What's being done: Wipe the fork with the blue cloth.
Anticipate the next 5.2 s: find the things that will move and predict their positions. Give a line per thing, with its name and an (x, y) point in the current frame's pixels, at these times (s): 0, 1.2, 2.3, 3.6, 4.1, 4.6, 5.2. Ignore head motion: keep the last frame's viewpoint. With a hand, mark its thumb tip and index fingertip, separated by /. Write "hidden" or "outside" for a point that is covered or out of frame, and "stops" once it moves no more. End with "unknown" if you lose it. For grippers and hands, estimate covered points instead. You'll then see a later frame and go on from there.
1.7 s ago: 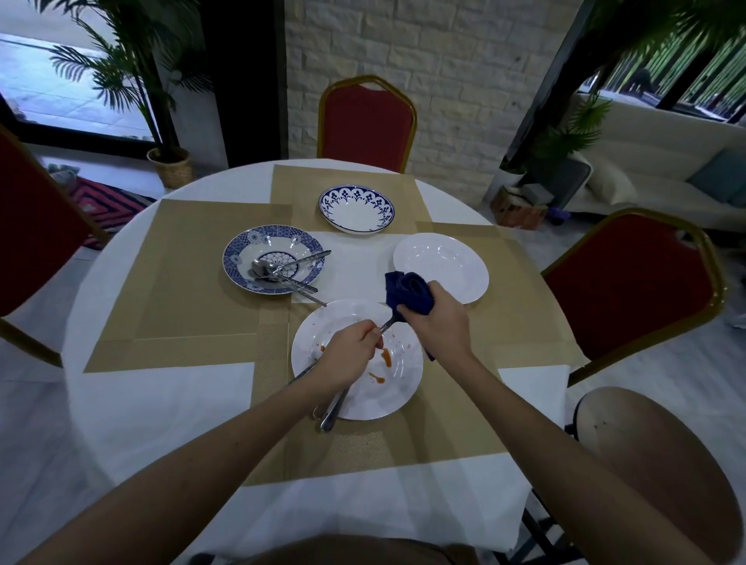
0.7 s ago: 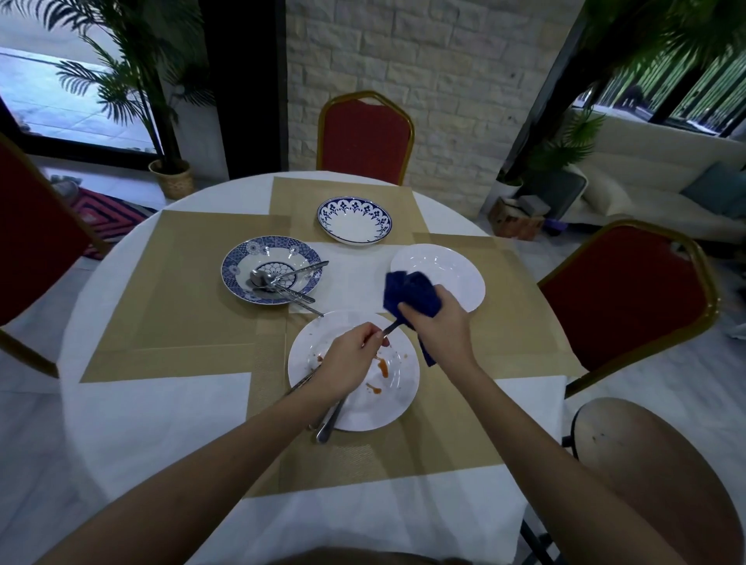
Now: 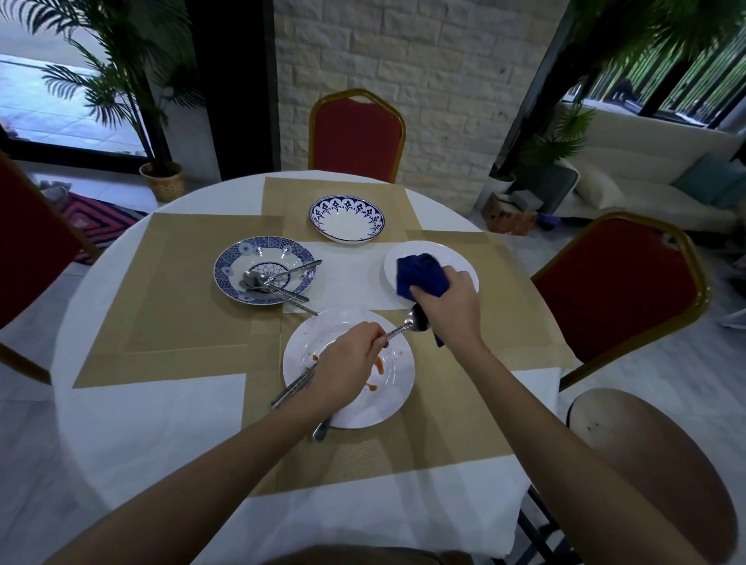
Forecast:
blue cloth: (421, 277) (457, 284) (412, 282) (427, 273) (381, 313) (403, 331) (400, 342)
metal spoon: (387, 335) (387, 300) (386, 321) (376, 311) (318, 303) (278, 299) (282, 282)
left hand: (380, 332)/(382, 341) (366, 292)/(377, 315) (381, 332)/(384, 336) (362, 321)/(371, 327) (323, 305)/(323, 301) (281, 301)/(270, 300) (275, 294)/(277, 294)
right hand: (413, 288)/(427, 285) (443, 277)/(455, 268) (405, 288)/(413, 280) (413, 270)/(426, 269) (370, 306)/(383, 303) (394, 325)/(403, 324) (390, 337)/(397, 335)

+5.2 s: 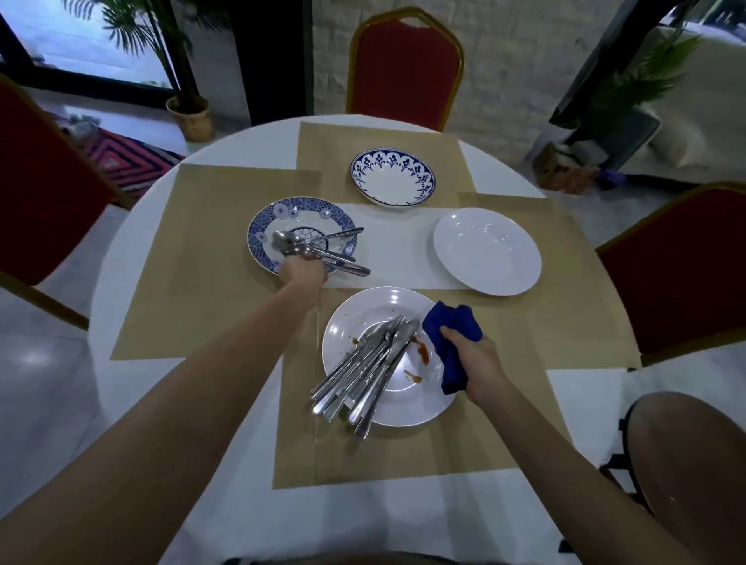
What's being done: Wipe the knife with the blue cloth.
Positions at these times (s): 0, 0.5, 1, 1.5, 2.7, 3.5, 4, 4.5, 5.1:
blue cloth: (451, 334) (455, 335) (452, 346) (450, 344) (477, 274) (476, 289) (457, 333) (458, 298) (485, 294)
metal fork: hidden hidden hidden (361, 351) (406, 325) (404, 314) (393, 306) (439, 325) (450, 322)
left hand: (313, 268)/(315, 267) (381, 347)/(370, 339) (369, 358)/(363, 349) (366, 360)/(355, 347) (410, 326)/(395, 353) (402, 311)/(395, 301) (413, 312)/(418, 315) (424, 329)/(435, 338) (437, 329)/(445, 343)
right hand: (441, 328)/(448, 325) (448, 330)/(454, 329) (447, 339)/(454, 338) (444, 338)/(453, 336) (459, 276)/(480, 274) (462, 286)/(471, 280) (444, 332)/(443, 319) (442, 306)/(455, 299) (471, 295)/(488, 284)

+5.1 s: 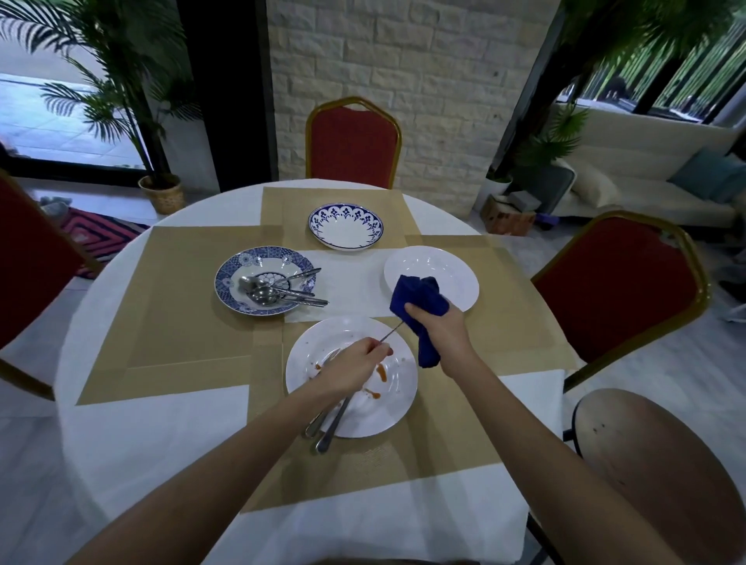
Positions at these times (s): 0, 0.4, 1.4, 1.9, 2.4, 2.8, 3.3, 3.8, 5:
blue cloth: (418, 304) (406, 311) (362, 324) (393, 342) (374, 328) (380, 329) (398, 304) (378, 309) (401, 318)
metal fork: (393, 331) (383, 340) (315, 313) (277, 302) hidden hidden hidden hidden hidden
metal fork: hidden hidden hidden hidden hidden hidden (339, 348) (362, 346) (337, 319)
left hand: (382, 338)/(391, 350) (372, 341)/(387, 360) (310, 310)/(311, 312) (280, 302)/(272, 301) (299, 314)/(305, 304) (338, 366)/(340, 354) (347, 338)/(352, 350) (359, 333)/(369, 339) (349, 327)/(352, 323)
right hand: (407, 305)/(419, 295) (394, 316)/(403, 301) (353, 328)/(357, 320) (384, 339)/(388, 334) (368, 325)/(374, 322) (371, 327)/(379, 327) (386, 305)/(396, 296) (370, 314)/(382, 315) (388, 312)/(396, 311)

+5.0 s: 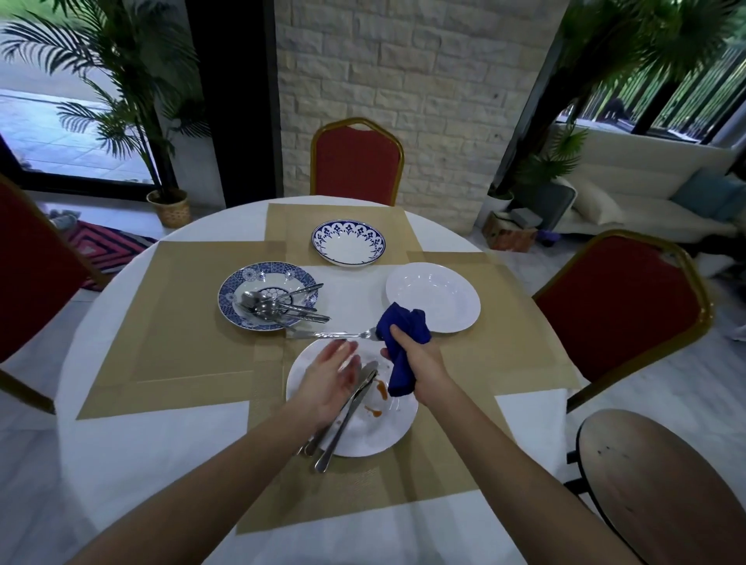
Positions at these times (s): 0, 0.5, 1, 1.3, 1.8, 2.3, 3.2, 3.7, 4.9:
blue cloth: (402, 335) (390, 329) (408, 307) (406, 310) (401, 314) (390, 338) (396, 363) (401, 363) (400, 344)
metal fork: (338, 335) (347, 332) (388, 342) (388, 339) (382, 339) (324, 327) (286, 319) (273, 315) hidden
left hand: (350, 343)/(353, 340) (352, 349)/(357, 352) (371, 362)/(385, 367) (392, 360)/(377, 345) (369, 343)/(378, 352) (342, 325)/(348, 323) (283, 310)/(285, 312) (272, 316)/(272, 302) (351, 367)/(354, 376)
right hand: (389, 329)/(398, 328) (378, 327)/(387, 324) (397, 311)/(402, 305) (398, 313)/(401, 312) (391, 315)/(398, 310) (379, 334)/(387, 333) (385, 358)/(391, 359) (389, 360)/(395, 359) (390, 344)/(396, 346)

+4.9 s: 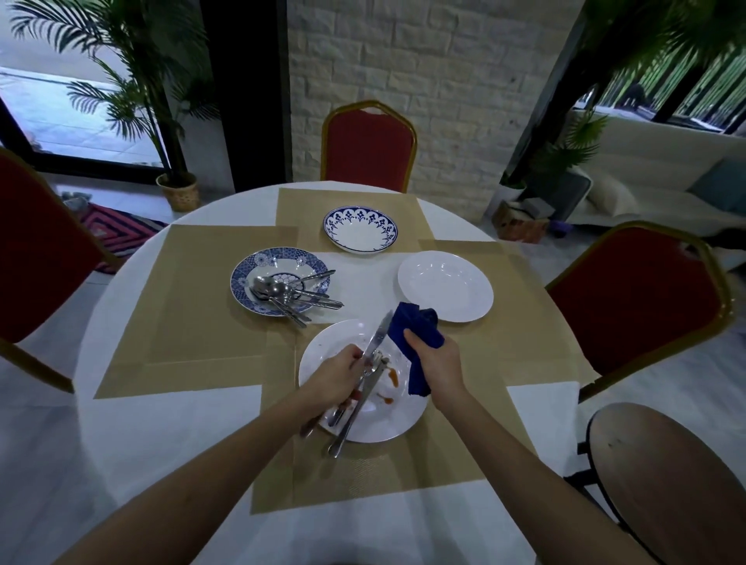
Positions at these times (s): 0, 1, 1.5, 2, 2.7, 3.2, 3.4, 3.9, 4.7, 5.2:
blue cloth: (414, 333) (433, 317) (442, 298) (435, 318) (418, 325) (417, 326) (420, 330) (433, 291) (440, 335) (424, 351)
metal table knife: (364, 358) (375, 354) (393, 353) (364, 321) (374, 326) (348, 325) (357, 327) (397, 335) (330, 324) (285, 308)
left hand: (365, 354)/(368, 364) (371, 353)/(385, 372) (380, 356)/(394, 378) (376, 326)/(381, 326) (377, 326)/(387, 328) (361, 318)/(367, 325) (360, 325)/(374, 329) (386, 335)/(402, 353) (331, 327)/(343, 327) (304, 320)/(302, 319)
right hand: (404, 333)/(410, 335) (421, 317)/(433, 314) (432, 299)/(443, 302) (429, 314)/(441, 312) (408, 325)/(423, 320) (407, 332)/(417, 318) (410, 331)/(417, 321) (422, 296)/(435, 295) (429, 328)/(441, 331) (412, 345)/(423, 346)

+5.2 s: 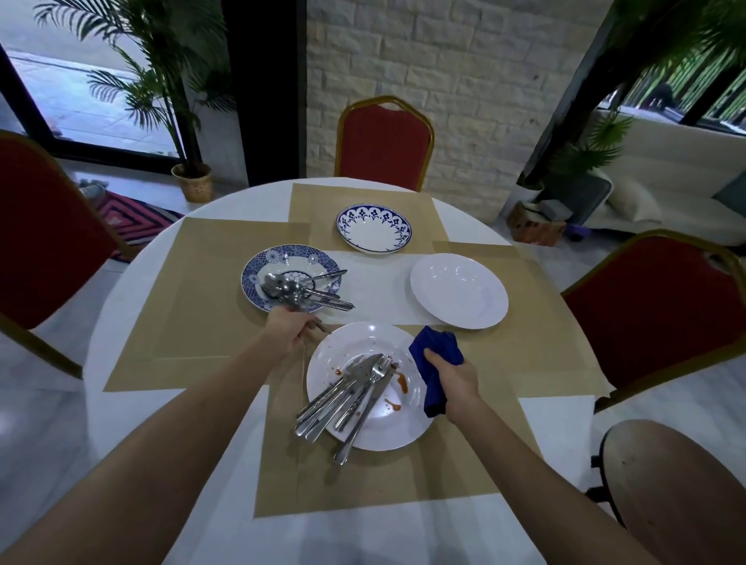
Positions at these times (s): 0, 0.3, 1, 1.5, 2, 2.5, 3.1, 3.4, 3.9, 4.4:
blue cloth: (435, 358) (435, 361) (431, 366) (419, 346) (420, 325) (454, 303) (434, 307) (434, 318) (443, 337) (437, 327)
metal fork: (362, 394) (362, 394) (362, 394) (372, 377) (388, 369) (395, 365) (391, 362) (388, 362) (376, 333) (392, 341)
left hand: (314, 321)/(312, 320) (300, 316)/(309, 313) (357, 382)/(365, 367) (374, 366)/(379, 370) (384, 363)/(397, 371) (385, 359)/(402, 384) (385, 354)/(395, 370) (384, 351)/(397, 369) (369, 326)/(376, 324) (393, 354)/(395, 369)
right hand: (423, 351)/(435, 353) (424, 355)/(436, 355) (422, 360)/(431, 362) (408, 346)/(417, 339) (408, 332)/(423, 326) (444, 303)/(454, 306) (423, 310)/(436, 310) (424, 314)/(436, 312) (428, 324)/(432, 328) (427, 324)/(437, 318)

